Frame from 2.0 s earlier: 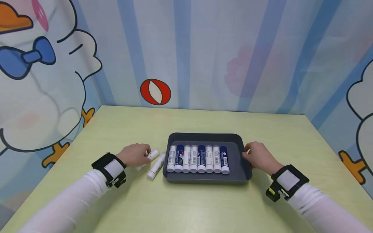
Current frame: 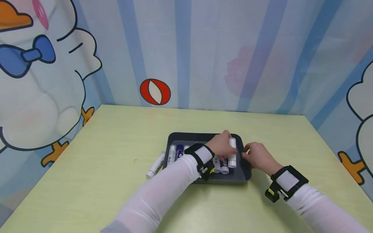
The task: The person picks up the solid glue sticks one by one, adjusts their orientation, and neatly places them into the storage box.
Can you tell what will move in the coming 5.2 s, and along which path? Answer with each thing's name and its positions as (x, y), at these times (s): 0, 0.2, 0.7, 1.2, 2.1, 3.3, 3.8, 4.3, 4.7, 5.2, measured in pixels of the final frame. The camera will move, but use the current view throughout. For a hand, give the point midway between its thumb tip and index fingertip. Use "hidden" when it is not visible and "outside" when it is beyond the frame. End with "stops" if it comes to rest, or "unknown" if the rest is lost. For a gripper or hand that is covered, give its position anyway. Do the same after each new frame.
white glue stick: (232, 153) (233, 156) (232, 162) stops
white glue stick: (156, 166) (156, 166) (156, 166) (156, 166) (156, 166) (155, 164) (150, 155) (189, 140) (229, 149) (238, 154)
left hand: (229, 143) (230, 143) (233, 149) (228, 148) (167, 145) (161, 159) (157, 148) (190, 135) (226, 143) (234, 143)

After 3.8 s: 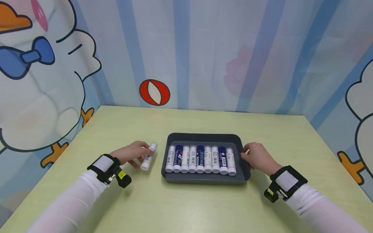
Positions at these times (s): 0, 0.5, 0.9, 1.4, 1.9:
white glue stick: (149, 156) (188, 140) (228, 149) (237, 154) (238, 159)
left hand: (156, 149) (189, 135) (225, 144) (233, 143) (233, 148)

